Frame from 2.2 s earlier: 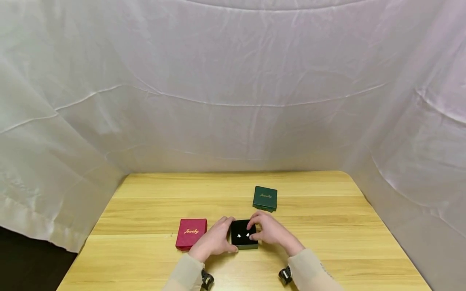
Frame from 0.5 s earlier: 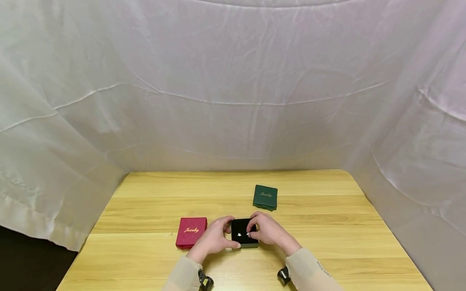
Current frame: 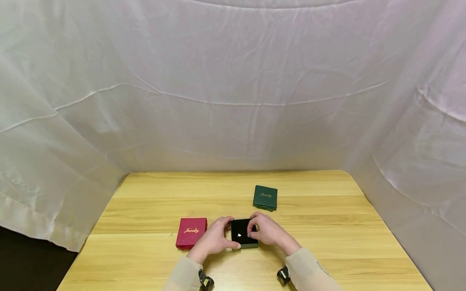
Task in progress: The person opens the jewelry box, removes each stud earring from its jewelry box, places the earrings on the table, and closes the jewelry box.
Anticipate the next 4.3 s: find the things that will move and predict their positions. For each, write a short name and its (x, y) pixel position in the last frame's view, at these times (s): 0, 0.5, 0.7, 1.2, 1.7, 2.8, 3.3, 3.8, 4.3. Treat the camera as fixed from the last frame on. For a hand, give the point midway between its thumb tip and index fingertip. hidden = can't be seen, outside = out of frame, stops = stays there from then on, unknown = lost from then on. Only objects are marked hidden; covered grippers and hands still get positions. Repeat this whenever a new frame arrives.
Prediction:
star-shaped stud earring: (248, 235) (249, 236) (251, 232) (271, 224) (289, 230) (290, 232) hidden hidden hidden
right hand: (250, 235) (251, 235) (253, 231) (272, 222) (292, 229) (292, 231) (290, 228) (276, 221) (257, 226)

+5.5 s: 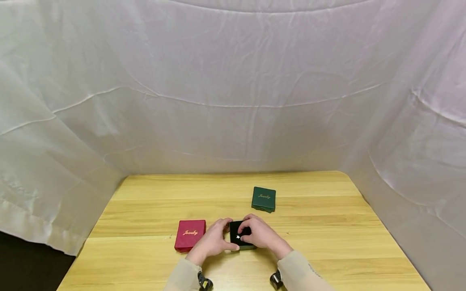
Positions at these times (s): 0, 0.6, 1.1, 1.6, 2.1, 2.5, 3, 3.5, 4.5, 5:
star-shaped stud earring: (238, 237) (238, 237) (237, 237) (238, 238) (239, 238) (240, 239) (253, 234) (276, 226) (293, 233) (293, 233)
right hand: (241, 237) (240, 238) (239, 238) (240, 238) (241, 238) (242, 239) (255, 232) (276, 224) (295, 232) (295, 233)

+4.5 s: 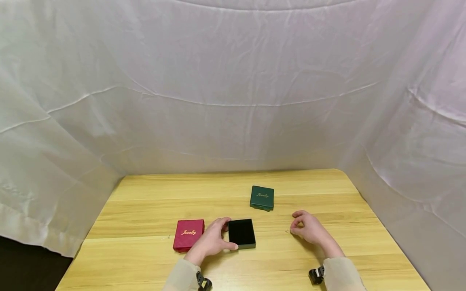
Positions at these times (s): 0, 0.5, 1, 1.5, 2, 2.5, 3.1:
right hand: (293, 230) (293, 232) (293, 226) (287, 214) (276, 201) (271, 198) (269, 197)

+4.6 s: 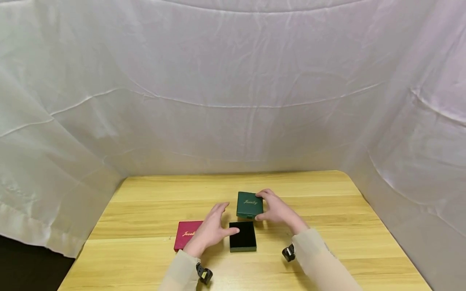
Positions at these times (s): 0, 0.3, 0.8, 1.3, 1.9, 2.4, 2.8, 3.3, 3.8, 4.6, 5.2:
green jewelry box lid: (250, 205) (245, 209) (243, 216) (243, 225) (243, 229) (243, 231) (242, 231) (243, 232) stops
left hand: (236, 215) (236, 212) (235, 216) (236, 224) (236, 229) (236, 230) (237, 231) (236, 233) stops
right hand: (256, 205) (252, 210) (250, 217) (251, 224) (250, 229) (249, 230) (248, 230) (249, 232) (249, 234) stops

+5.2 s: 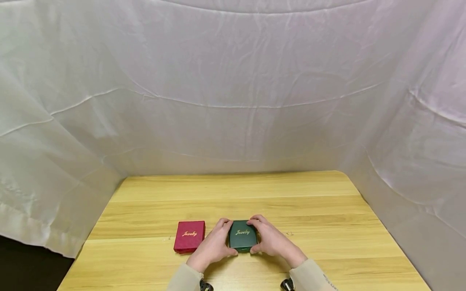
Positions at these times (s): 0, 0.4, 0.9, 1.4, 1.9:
green jewelry box lid: (243, 235) (243, 235) (243, 235) (253, 233) (260, 232)

